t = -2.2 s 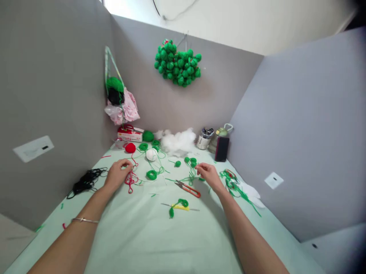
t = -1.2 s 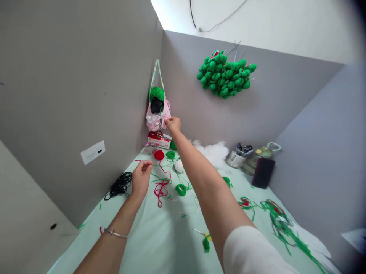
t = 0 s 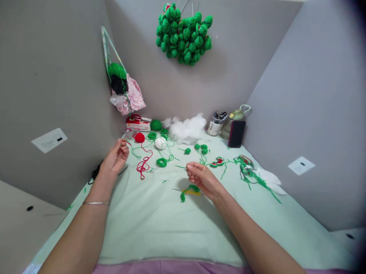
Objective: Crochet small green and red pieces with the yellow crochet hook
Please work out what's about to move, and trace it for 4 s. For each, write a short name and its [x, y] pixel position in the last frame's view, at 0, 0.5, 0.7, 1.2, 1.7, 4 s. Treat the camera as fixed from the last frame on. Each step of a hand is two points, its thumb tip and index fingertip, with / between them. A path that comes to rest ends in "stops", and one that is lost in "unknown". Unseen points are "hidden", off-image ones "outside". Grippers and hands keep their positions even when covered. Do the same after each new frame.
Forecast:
red thread snips: [194, 173] [194, 173] [194, 173] [194, 173] [194, 173] [160, 160]
metal yarn needle: hidden hidden hidden [184, 168] [206, 161] hidden
left hand: [125, 139]/[127, 142] [177, 171]/[176, 170] [188, 190]/[185, 190] [179, 173]/[180, 176] [160, 156]/[162, 162] unknown
right hand: [186, 166]/[188, 170] [178, 169]/[180, 176] [181, 166]/[182, 172] [186, 166]/[186, 167] [206, 160]/[205, 163] [157, 162]/[160, 160]

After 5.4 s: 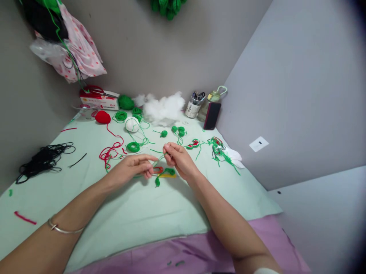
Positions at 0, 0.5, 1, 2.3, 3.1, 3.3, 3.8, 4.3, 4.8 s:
green yarn strand: [158, 160] [146, 157] [109, 171] [109, 172] [111, 173] [143, 155] [147, 157] [152, 154] [150, 158]
left hand: [155, 163]/[157, 163] [146, 151]/[149, 156] [145, 157]/[153, 151] [147, 162]/[156, 151] [147, 163]/[156, 153] [148, 162]/[156, 153] [148, 162]/[157, 153] [148, 162]/[157, 152] [149, 160]/[155, 157]
right hand: [163, 144]/[165, 154] [160, 146]/[159, 154] [156, 153]/[153, 154] [153, 158]/[153, 165] stops

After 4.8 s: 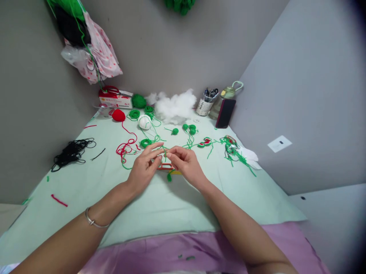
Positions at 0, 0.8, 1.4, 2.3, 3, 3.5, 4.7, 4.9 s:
metal yarn needle: [165, 154] [169, 151] [171, 152] [191, 138] [266, 129] hidden [180, 147] [178, 150]
green yarn strand: [164, 155] [163, 148] [167, 155] [177, 151] [236, 142] [214, 149] [184, 139] [184, 139]
green and red crocheted piece: [208, 141] [208, 141] [208, 141] [208, 141] [208, 141] [208, 141] [172, 154] [172, 157]
left hand: [163, 156]/[168, 153] [159, 153]/[156, 155] [169, 159]/[169, 164] [168, 159]/[161, 166] [164, 154]/[158, 162] [185, 164]/[182, 168] [177, 151]/[173, 152] [177, 155]/[173, 153]
right hand: [165, 154]/[167, 161] [171, 154]/[167, 156] [170, 151]/[173, 155] [199, 131]/[200, 137] [263, 128]/[263, 132] [216, 133]/[212, 133] [185, 146]/[182, 147] [186, 147]/[180, 150]

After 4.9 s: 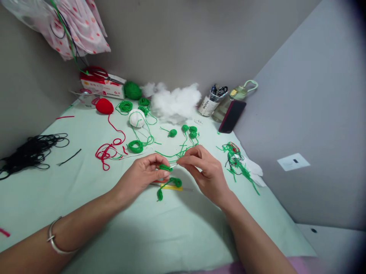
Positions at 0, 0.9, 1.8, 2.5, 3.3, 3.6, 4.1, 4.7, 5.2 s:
metal yarn needle: [174, 164] [176, 171] [175, 166] [187, 162] [200, 158] [177, 171] [176, 176] hidden hidden
green yarn strand: [183, 151] [182, 153] [182, 154] [198, 163] [192, 169] [182, 157] [182, 158] [181, 158] [208, 163]
green and red crocheted piece: [165, 168] [169, 174] [170, 170] [159, 162] [162, 168] [165, 171] [167, 175] [169, 170] [159, 163]
left hand: [172, 171]/[167, 167] [174, 179]/[174, 176] [174, 172]/[173, 172] [166, 164]/[159, 162] [166, 171]/[165, 169] [170, 174]/[171, 174] [171, 177]/[173, 177] [172, 173]/[168, 173] [164, 165]/[157, 164]
right hand: [184, 162]/[177, 164] [182, 167]/[176, 172] [179, 167]/[173, 165] [256, 150]/[253, 154] [209, 154]/[206, 156] [188, 168]/[179, 171] [185, 169]/[178, 175] [178, 179]/[167, 181] [281, 143]/[278, 150]

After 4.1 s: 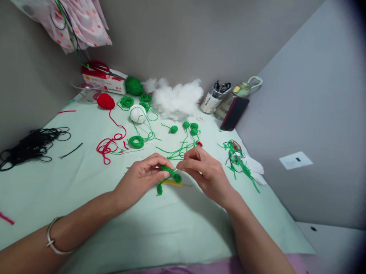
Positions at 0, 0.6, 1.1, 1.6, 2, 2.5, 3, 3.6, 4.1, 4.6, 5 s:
metal yarn needle: [176, 170] hidden hidden [329, 134] [179, 160] hidden hidden hidden hidden hidden [174, 161]
green yarn strand: [182, 153] [182, 153] [208, 158] [221, 156] [176, 155] [176, 152] [177, 152] [178, 152] [177, 153] [179, 154] [172, 180]
green and red crocheted piece: [167, 170] [168, 166] [158, 158] [156, 157] [165, 164] [168, 167] [170, 165] [171, 167] [172, 168] [173, 174] [173, 173]
left hand: [170, 172]/[173, 172] [172, 167]/[168, 168] [164, 159]/[157, 158] [162, 157]/[156, 157] [168, 165]/[164, 165] [168, 170]/[167, 169] [167, 168]/[164, 168] [165, 171]/[179, 169] [164, 172]/[169, 173] [167, 176]/[178, 175] [167, 175]/[174, 178]
right hand: [185, 164]/[178, 169] [178, 173]/[167, 175] [284, 138]/[281, 145] [309, 135]/[311, 143] [187, 163]/[184, 163] [173, 173]/[169, 169] [172, 171]/[174, 166] [173, 170]/[172, 169] [173, 169]/[173, 172] [171, 175]/[175, 175] [174, 175]/[174, 173]

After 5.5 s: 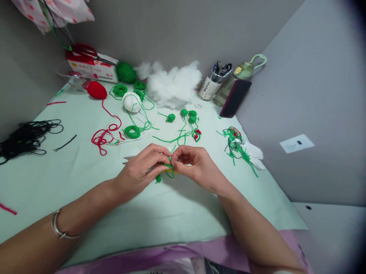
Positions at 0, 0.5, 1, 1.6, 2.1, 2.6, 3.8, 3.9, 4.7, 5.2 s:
metal yarn needle: [171, 152] hidden hidden [176, 153] [173, 154] [171, 158] [168, 153] [179, 149] [318, 106] hidden
green yarn strand: [170, 170] [172, 144] [172, 144] [176, 144] [177, 141] [177, 143] [172, 142] [171, 140] [218, 141] [190, 147]
green and red crocheted piece: [170, 161] [164, 156] [165, 156] [165, 154] [164, 156] [166, 158] [162, 154] [160, 154] [156, 154] [163, 156]
left hand: [167, 164]/[170, 166] [167, 156]/[162, 152] [168, 157]/[168, 156] [167, 154]/[168, 153] [167, 157]/[168, 156] [169, 158]/[171, 159] [167, 154]/[166, 157] [167, 154]/[165, 157] [164, 157]/[157, 157] [169, 159]/[167, 159]
right hand: [170, 164]/[172, 165] [166, 160]/[168, 160] [169, 157]/[172, 161] [183, 147]/[176, 134] [183, 149]/[176, 152] [180, 153]/[172, 157] [174, 155]/[165, 155] [171, 160]/[163, 156] [302, 105]/[296, 123] [214, 134]/[213, 136]

